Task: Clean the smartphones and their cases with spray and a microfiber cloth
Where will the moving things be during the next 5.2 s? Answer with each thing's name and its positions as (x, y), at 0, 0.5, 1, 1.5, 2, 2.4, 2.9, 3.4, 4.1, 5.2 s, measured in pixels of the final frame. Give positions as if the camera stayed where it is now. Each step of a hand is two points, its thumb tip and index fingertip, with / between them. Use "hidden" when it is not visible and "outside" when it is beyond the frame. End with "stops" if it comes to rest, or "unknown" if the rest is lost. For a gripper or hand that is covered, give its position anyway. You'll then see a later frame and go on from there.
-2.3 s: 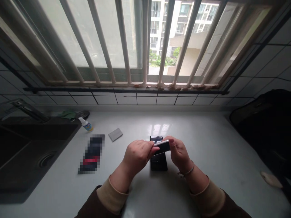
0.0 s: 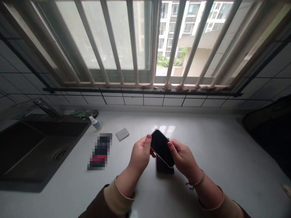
lavender smartphone: (162, 148) (166, 148) (166, 149) (168, 149) (166, 154) (165, 156) (168, 157) (165, 153) (167, 155) (170, 152)
clear phone case with pink note: (162, 148) (166, 149) (166, 149) (167, 149) (166, 154) (165, 156) (168, 158) (165, 155) (165, 156) (162, 152)
left hand: (150, 136)/(154, 147) (152, 136)/(160, 145) (150, 137)/(159, 146) (151, 137)/(163, 144) (155, 138)/(161, 148) (155, 139)/(159, 151) (154, 137)/(158, 154) (152, 135)/(159, 144) (156, 139)/(159, 151) (163, 150)/(165, 156)
right hand: (169, 144)/(167, 151) (171, 142)/(171, 150) (170, 141)/(168, 149) (171, 141)/(171, 151) (167, 149)/(169, 154) (167, 151)/(170, 156) (169, 149)/(173, 158) (168, 145)/(167, 142) (154, 165)/(155, 147) (162, 159)/(163, 144)

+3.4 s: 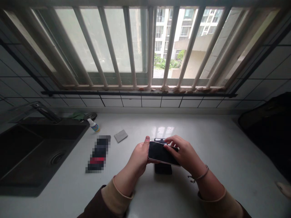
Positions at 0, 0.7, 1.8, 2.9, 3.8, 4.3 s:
clear phone case with pink note: (163, 156) (163, 156) (160, 152) (157, 155) (158, 153) (156, 151)
left hand: (150, 136)/(157, 145) (154, 140)/(157, 152) (161, 150)/(162, 156) (162, 148)/(164, 154) (162, 147)/(163, 151) (157, 146)/(157, 142)
right hand: (166, 145)/(166, 143) (152, 166)/(153, 148) (160, 160)/(161, 145) (162, 158)/(158, 149) (162, 152)/(156, 144) (160, 157)/(154, 148)

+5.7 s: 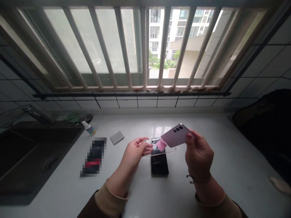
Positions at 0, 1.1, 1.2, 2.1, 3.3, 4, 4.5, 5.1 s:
lavender smartphone: (175, 136) (182, 136) (183, 137) (180, 148) (184, 143) stops
clear phone case with pink note: (159, 147) (138, 136) (139, 137) (140, 130) stops
black smartphone: (160, 162) (160, 162) (160, 162) (160, 162) (158, 151) (157, 136) (156, 136) (152, 144)
black phone case: (160, 163) (160, 163) (160, 163) (160, 163) (158, 151) (157, 137) (156, 136) (152, 144)
left hand: (148, 143)/(148, 139) (140, 143)/(135, 138) (141, 147)/(136, 140) (147, 151)/(145, 153) (157, 150)/(159, 148) (144, 145)/(150, 137) (143, 139)/(136, 128) unknown
right hand: (188, 137)/(188, 131) (185, 135)/(182, 131) (185, 137)/(181, 134) (195, 161)/(183, 158) (164, 144)/(167, 127) (173, 133)/(165, 131) (171, 137)/(166, 130) (173, 137)/(163, 141)

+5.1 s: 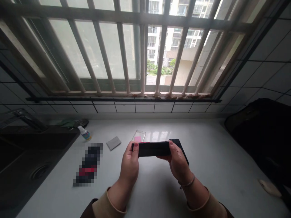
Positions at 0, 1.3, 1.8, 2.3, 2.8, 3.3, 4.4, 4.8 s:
right hand: (170, 142)/(161, 146) (170, 142)/(158, 149) (168, 145)/(157, 149) (168, 147)/(159, 149) (166, 147)/(165, 141) (166, 143)/(165, 142) (163, 144)/(165, 141) (162, 145)/(164, 144)

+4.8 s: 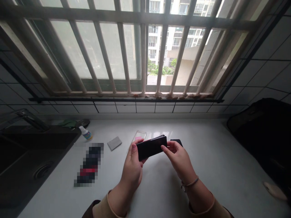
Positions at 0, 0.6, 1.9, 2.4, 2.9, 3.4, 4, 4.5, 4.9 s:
clear phone case with pink note: (140, 136) (140, 136) (140, 136) (140, 136) (137, 144) (135, 151) (137, 150) stops
black smartphone: (151, 148) (160, 144) (162, 154) (163, 152) (166, 144) stops
black phone case: (150, 145) (138, 141) (137, 184) (137, 184) (139, 180) (153, 164) (154, 168) stops
small spray bottle: (85, 133) (85, 133) (85, 133) (85, 133) (85, 133) (85, 133) (85, 133) (156, 150) (161, 146)
left hand: (136, 144)/(142, 140) (125, 139)/(132, 137) (143, 160)/(144, 157) (132, 155)/(136, 156) (132, 154)/(135, 157) (136, 159)/(135, 161) (88, 127)/(85, 128) (156, 143)/(159, 140) (160, 135)/(162, 143)
right hand: (162, 146)/(165, 145) (172, 140)/(172, 139) (165, 160)/(168, 143) (164, 157)/(165, 152) (147, 180)/(147, 179) (159, 156)/(156, 159) (156, 154)/(152, 156) (154, 156)/(154, 146) (157, 148)/(156, 140)

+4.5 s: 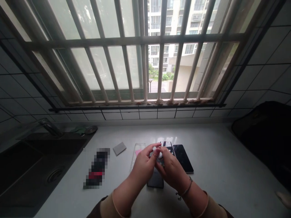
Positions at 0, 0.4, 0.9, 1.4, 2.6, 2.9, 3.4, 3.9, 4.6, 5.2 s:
small spray bottle: (158, 154) (162, 150) (162, 150) (162, 157) (164, 155) (164, 155) (166, 157) (163, 156) (162, 159) (162, 159)
gray microfiber cloth: (120, 148) (120, 148) (120, 148) (120, 148) (141, 148) (147, 148) (149, 151) stops
left hand: (157, 147)/(160, 144) (161, 139)/(163, 147) (157, 134)/(160, 140) (140, 130)/(139, 130) unknown
right hand: (156, 159)/(156, 150) (159, 152)/(158, 145) (160, 151)/(159, 146) (161, 152)/(161, 150) (166, 148)/(162, 145) (164, 151)/(161, 141) (166, 150)/(160, 144) (159, 156)/(156, 146) (158, 159)/(154, 148) (158, 159)/(154, 149)

